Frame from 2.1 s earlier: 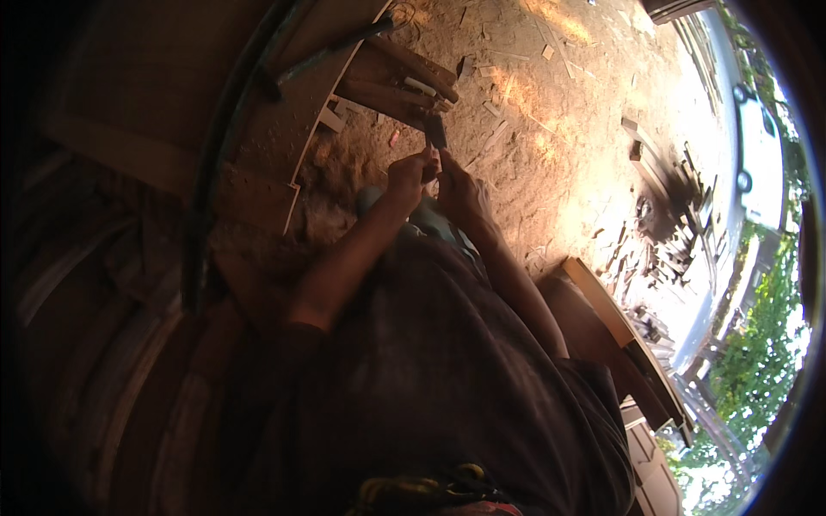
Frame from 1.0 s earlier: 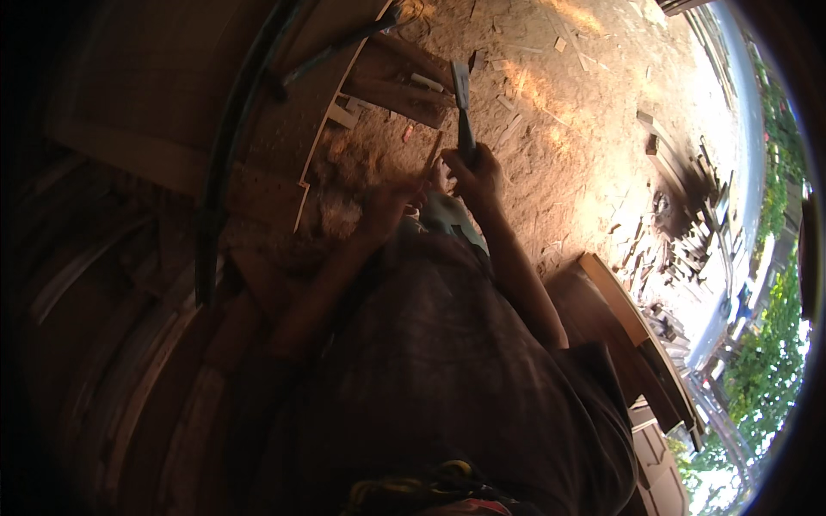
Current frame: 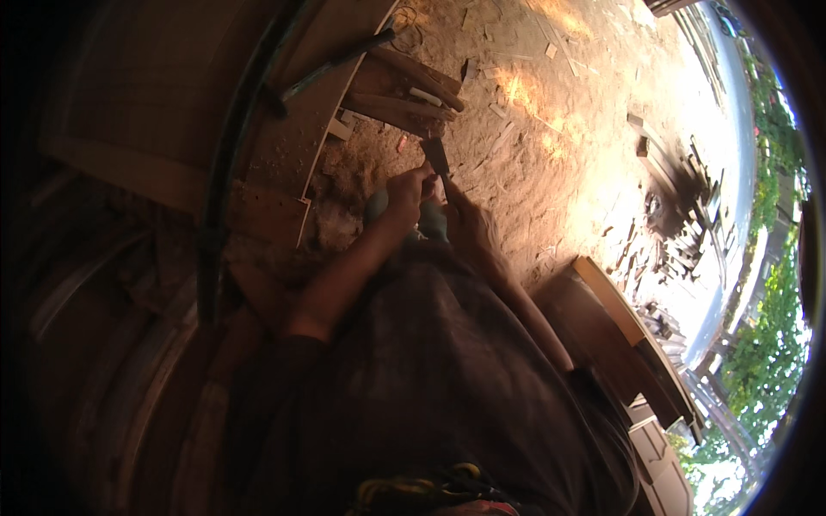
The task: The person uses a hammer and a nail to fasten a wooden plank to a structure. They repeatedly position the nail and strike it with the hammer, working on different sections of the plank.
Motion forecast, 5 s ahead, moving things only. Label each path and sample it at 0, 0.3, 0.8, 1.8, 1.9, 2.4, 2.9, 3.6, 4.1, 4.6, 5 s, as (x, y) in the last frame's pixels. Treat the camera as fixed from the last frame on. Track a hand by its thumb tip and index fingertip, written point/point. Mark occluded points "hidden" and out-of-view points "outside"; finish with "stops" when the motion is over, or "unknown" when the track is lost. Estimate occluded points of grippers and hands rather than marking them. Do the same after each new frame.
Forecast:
wide-blade chisel with dark handle: (445, 178) (446, 174) (450, 175) (452, 161) (450, 161) (452, 182) (451, 165) (470, 138) (439, 170) (436, 162) (451, 154)
thin wooden dowel stick: (427, 163) (428, 156) (432, 157) (435, 158) (434, 156) (435, 166) (431, 159) (418, 170) (418, 158) (423, 158) (375, 170)
left hand: (430, 162)/(434, 174) (431, 165)/(435, 174) (427, 162)/(435, 167) (432, 166)/(442, 171) (433, 164)/(444, 168) (434, 166)/(442, 174) (433, 171)/(435, 179) (408, 194)/(415, 199) (417, 160)/(424, 166) (423, 163)/(430, 172) (397, 182)/(402, 181)
right hand: (445, 196)/(443, 170) (448, 195)/(447, 171) (454, 201)/(454, 179) (452, 187)/(455, 166) (454, 193)/(456, 171) (453, 200)/(453, 178) (456, 190)/(461, 177) (452, 179)/(464, 174) (446, 195)/(445, 175) (438, 189)/(436, 164) (452, 186)/(465, 166)

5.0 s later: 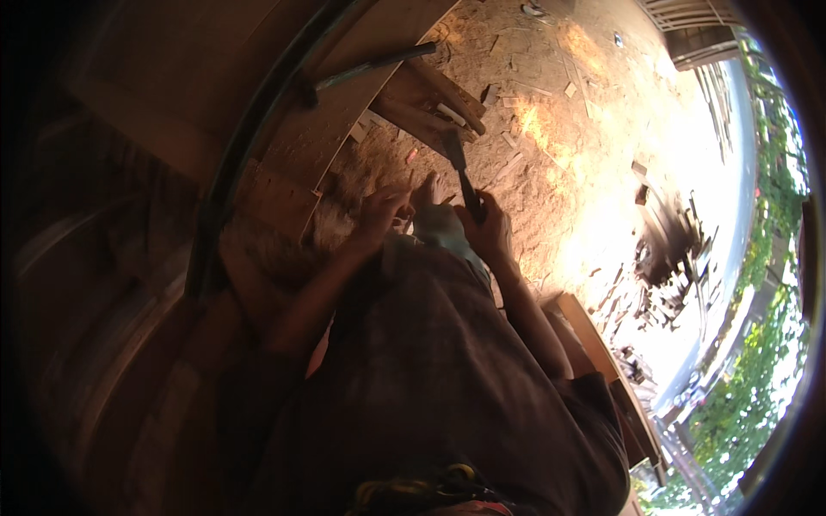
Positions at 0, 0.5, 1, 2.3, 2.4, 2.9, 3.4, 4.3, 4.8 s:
wide-blade chisel with dark handle: (462, 174) (465, 104) (389, 62) hidden hidden hidden hidden hidden hidden
hammer with dark handle: (364, 67) (364, 67) (364, 67) (295, 163) (290, 159) (295, 163) (288, 160) (349, 144) (336, 162)
thin wooden dowel stick: (386, 177) (319, 185) (249, 197) (256, 165) (257, 159) (263, 152) (263, 154) (273, 155) (273, 155)
left hand: (405, 193)/(410, 192) (324, 235)/(325, 226) (234, 196)/(233, 195) (252, 163)/(255, 157) (254, 161)/(257, 156) (260, 155)/(257, 149) (263, 157)/(262, 151) (259, 181)/(270, 174) (290, 222)/(302, 186)
right hand: (458, 205)/(472, 188) (454, 128)/(458, 111) (385, 68)/(376, 49) (351, 168)/(356, 168) (348, 159)/(352, 159) (339, 149)/(338, 137) (332, 149)/(333, 140) (405, 161)/(417, 155) (400, 174)/(406, 172)

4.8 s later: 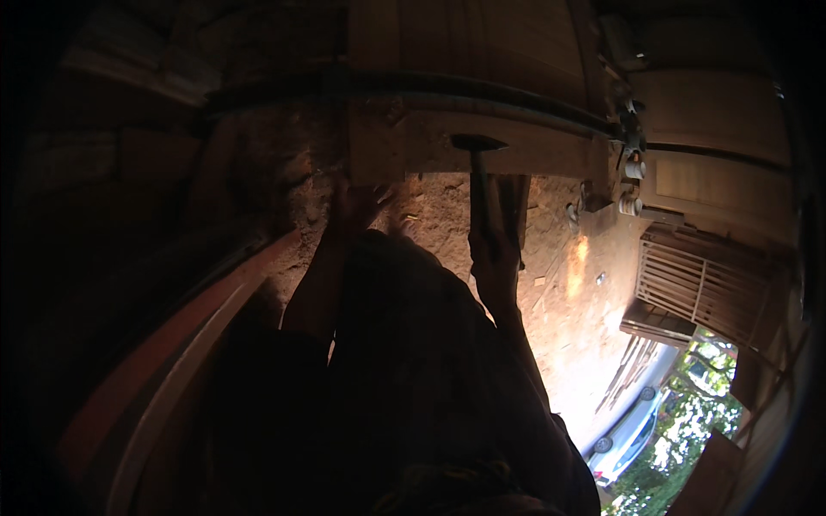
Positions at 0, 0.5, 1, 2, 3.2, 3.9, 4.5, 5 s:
wide-blade chisel with dark handle: hidden hidden hidden hidden hidden (524, 241) (430, 162) (428, 135)
hammer with dark handle: (481, 191) (465, 162) (640, 204) (466, 157) (518, 225) (581, 241) (543, 214) (641, 241)
left hand: (338, 166)/(374, 156) (347, 153)/(369, 139) (346, 152)/(371, 137) (344, 152)/(368, 136) (328, 165)/(340, 162) (507, 252)/(515, 229) (464, 188)/(458, 174) (467, 146)/(457, 129)
right hand: (473, 236)/(472, 238) (466, 207)/(466, 190) (484, 193)/(487, 175) (460, 202)/(467, 189) (508, 256)/(507, 256) (540, 264)/(537, 251) (525, 238)/(519, 238) (611, 239)/(599, 232)

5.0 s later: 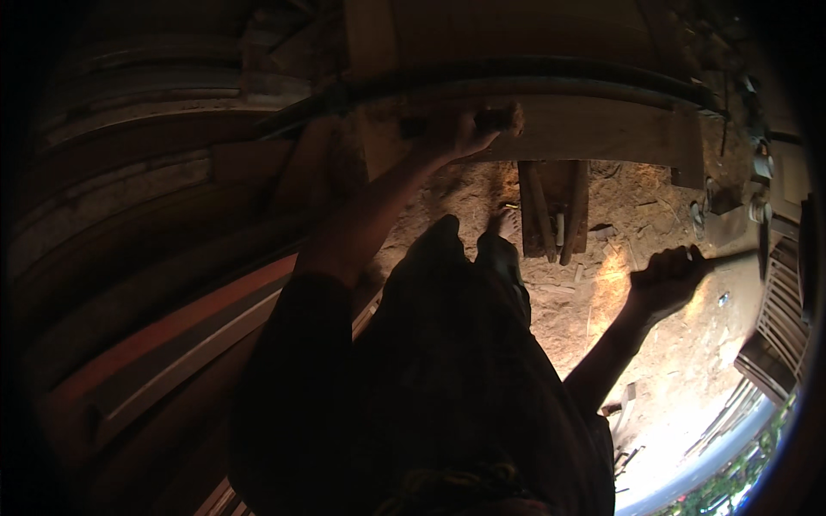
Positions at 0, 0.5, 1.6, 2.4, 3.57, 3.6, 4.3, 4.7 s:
wide-blade chisel with dark handle: (462, 124) (466, 126) (372, 130) (459, 148) (563, 132) (563, 132) (533, 120) (492, 163)
hammer with dark handle: (718, 262) (576, 191) hidden (575, 200) (646, 198) (641, 194) (641, 167) (641, 167)
left hand: (498, 132)/(487, 114) (496, 139)/(491, 119) (331, 116)/(338, 129) (485, 172)/(476, 154) (529, 101)/(518, 89) (517, 108)/(510, 98) (402, 292)/(408, 292) (374, 270)/(378, 272)
right hand: (682, 253)/(668, 240) (560, 226)/(566, 222) (266, 133)/(260, 110) (565, 219)/(565, 234) (640, 225)/(633, 233) (636, 218)/(630, 226) (559, 141)/(562, 118) (513, 198)/(502, 197)

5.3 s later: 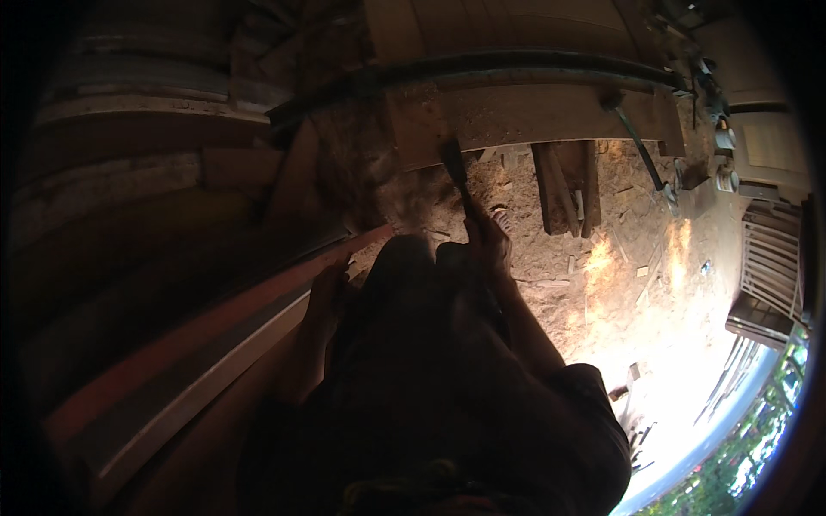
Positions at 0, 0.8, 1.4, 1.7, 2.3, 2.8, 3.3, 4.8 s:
wide-blade chisel with dark handle: (466, 196) (440, 141) (458, 184) (458, 193) (457, 168) (455, 149) (467, 190) (569, 283)
left hand: (338, 261)/(344, 265) (350, 257)/(353, 257) (350, 244)/(352, 252) (355, 237)/(358, 245) (359, 246)/(364, 250) (348, 243)/(353, 251) (387, 229)/(396, 236) (528, 232)/(528, 232)
right hand: (467, 215)/(473, 193) (451, 196)/(451, 178) (457, 212)/(465, 185) (460, 206)/(465, 183) (455, 200)/(463, 176) (451, 172)/(459, 146) (463, 222)/(477, 202) (557, 310)/(567, 293)

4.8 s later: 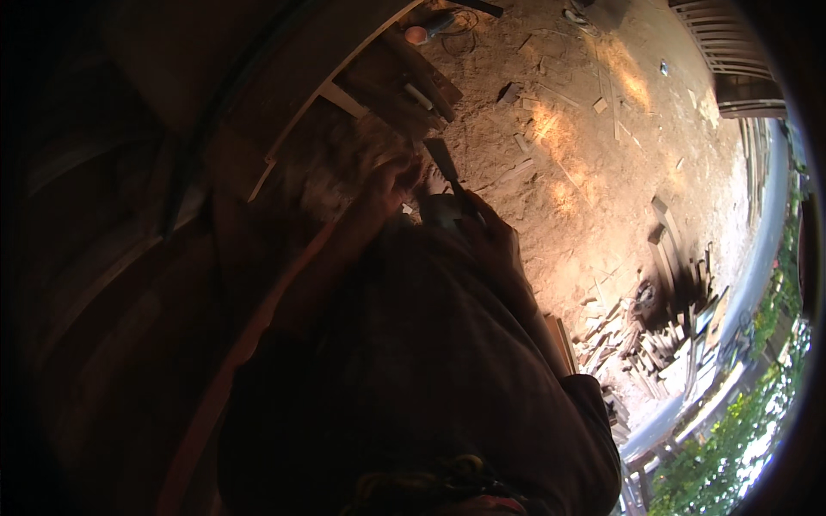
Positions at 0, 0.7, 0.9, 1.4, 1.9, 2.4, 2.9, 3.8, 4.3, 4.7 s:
wide-blade chisel with dark handle: (454, 183) (430, 168) (435, 182) (435, 177) (426, 152) (436, 158) (435, 190) (438, 184) (439, 185) (442, 193)
thin wooden dowel stick: (413, 152) (421, 144) (423, 141) (430, 145) (430, 144) (431, 144) (432, 142) (431, 136) (428, 142) (429, 142)
left hand: (407, 156)/(413, 155) (422, 154)/(431, 153) (419, 151)/(425, 150) (425, 154)/(433, 153) (426, 154)/(434, 151) (423, 148)/(435, 152) (430, 157)/(436, 156) (431, 151)/(437, 153) (427, 153)/(437, 157) (425, 157)/(433, 156)
right hand: (465, 218)/(470, 192) (440, 195)/(445, 180) (439, 197)/(443, 181) (442, 193)/(446, 176) (431, 183)/(432, 166) (442, 181)/(443, 161) (436, 208)/(439, 189) (440, 194)/(442, 174) (445, 212)/(450, 190) (447, 213)/(453, 190)

